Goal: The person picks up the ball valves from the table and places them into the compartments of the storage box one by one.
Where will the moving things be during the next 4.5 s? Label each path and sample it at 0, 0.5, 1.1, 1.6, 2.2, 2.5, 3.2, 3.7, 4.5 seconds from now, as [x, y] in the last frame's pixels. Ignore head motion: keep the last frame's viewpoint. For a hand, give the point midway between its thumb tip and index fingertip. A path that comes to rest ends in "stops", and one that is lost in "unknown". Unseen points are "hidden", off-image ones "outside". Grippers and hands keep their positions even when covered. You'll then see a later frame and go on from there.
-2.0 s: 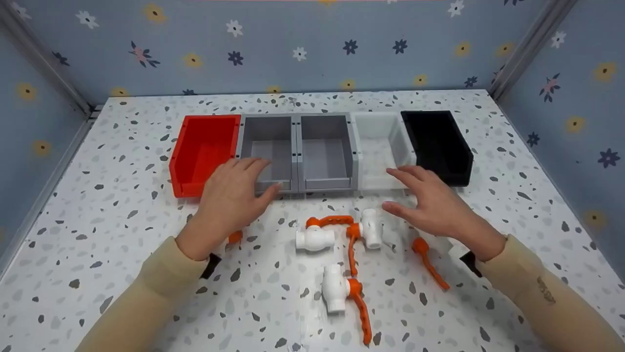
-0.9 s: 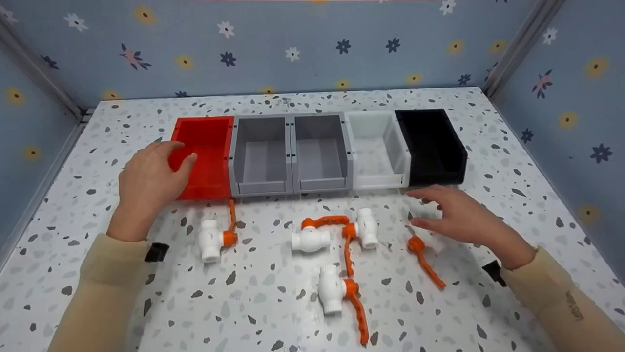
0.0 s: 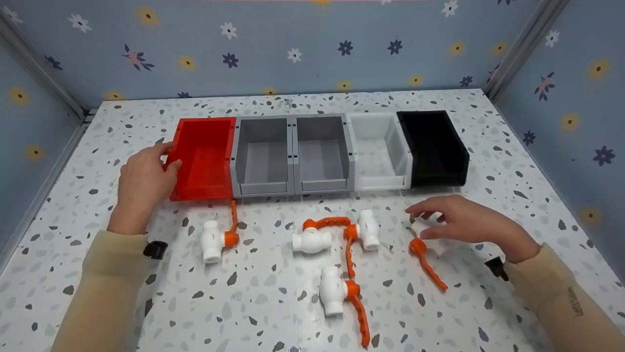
white ball valve with orange handle: [426, 241] [426, 241] [426, 241] [426, 238] [425, 238] [427, 235] [431, 220] [434, 204] [445, 168]
right hand: [406, 221] [409, 226] [412, 232] [414, 230] [413, 231] [415, 228] [421, 212] [423, 196] [434, 158]

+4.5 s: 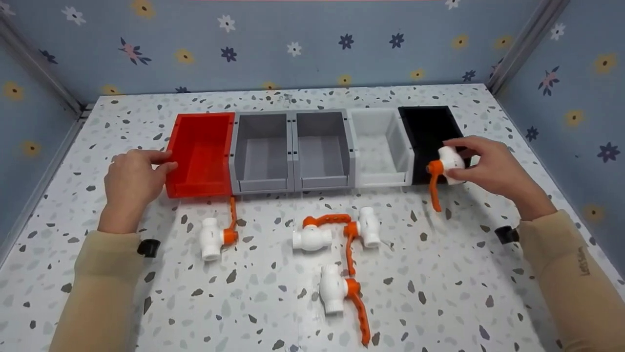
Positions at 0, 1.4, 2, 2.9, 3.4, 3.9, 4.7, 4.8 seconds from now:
white ball valve with orange handle: [447, 165] [435, 132] [427, 134] [425, 144] stops
right hand: [436, 155] [422, 121] [412, 123] [411, 133] [408, 124] [413, 125] [416, 137] [415, 139]

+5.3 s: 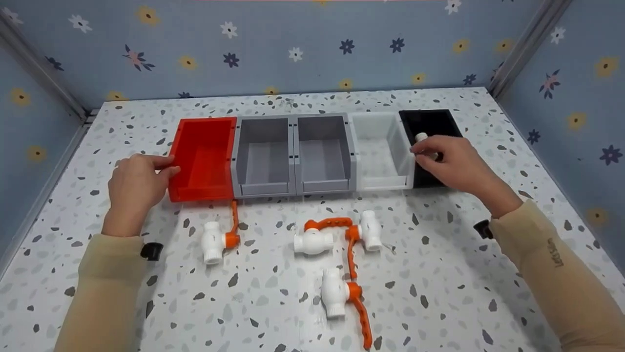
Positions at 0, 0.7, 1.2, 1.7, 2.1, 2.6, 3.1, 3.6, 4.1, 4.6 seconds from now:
white ball valve with orange handle: [367, 232] [367, 232] [367, 232] [367, 232] [367, 232] [367, 232] [369, 230] [373, 225] [378, 215] [382, 199]
right hand: [406, 150] [381, 187] [367, 209] [353, 218] [349, 220] [349, 221] [352, 220] [356, 214] [362, 205] [367, 190]

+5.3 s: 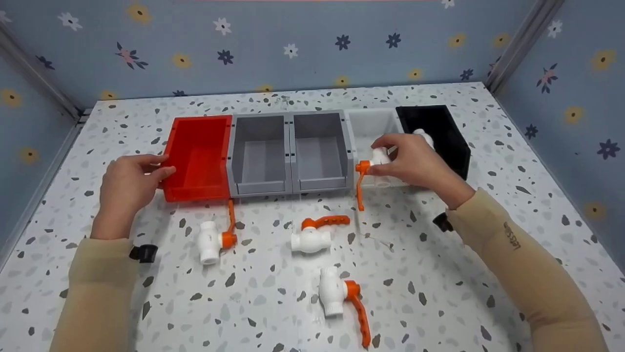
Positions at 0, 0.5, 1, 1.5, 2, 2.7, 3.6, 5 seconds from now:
white ball valve with orange handle: [378, 166] [377, 149] [379, 144] [374, 137] [372, 140] [369, 146] stops
right hand: [363, 156] [363, 139] [366, 133] [360, 126] [356, 128] [354, 132] [356, 127] [355, 141]

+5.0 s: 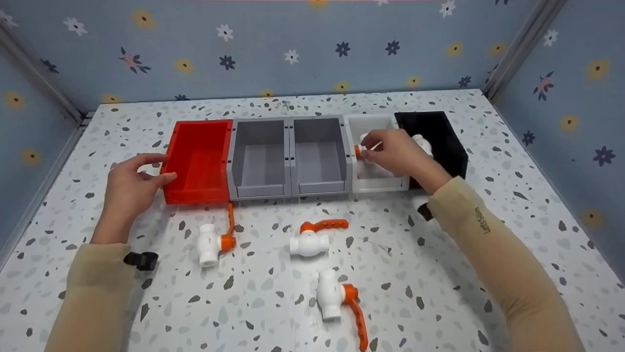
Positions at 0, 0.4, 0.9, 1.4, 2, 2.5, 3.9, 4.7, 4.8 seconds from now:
white ball valve with orange handle: [310, 242] [310, 242] [310, 242] [310, 242] [310, 242] [308, 242] [309, 243] [310, 221] [308, 216]
right hand: [354, 146] [344, 157] [336, 177] [320, 204] [308, 234] [300, 238] [295, 239] [294, 215] [294, 211]

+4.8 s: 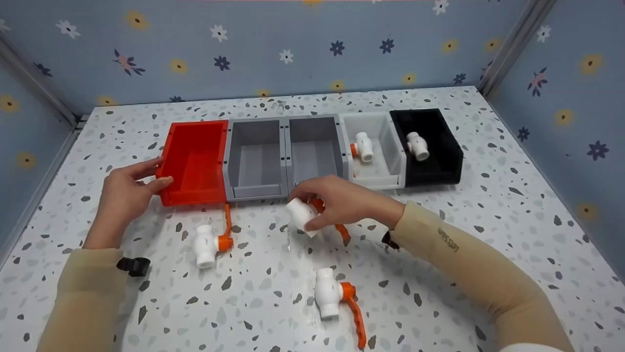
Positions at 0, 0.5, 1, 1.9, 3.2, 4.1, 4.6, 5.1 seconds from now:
white ball valve with orange handle: [305, 215] [306, 188] [308, 166] [308, 142] [308, 145] [312, 153] stops
right hand: [290, 211] [292, 182] [296, 158] [296, 130] [295, 133] [300, 147] [304, 145] [305, 139]

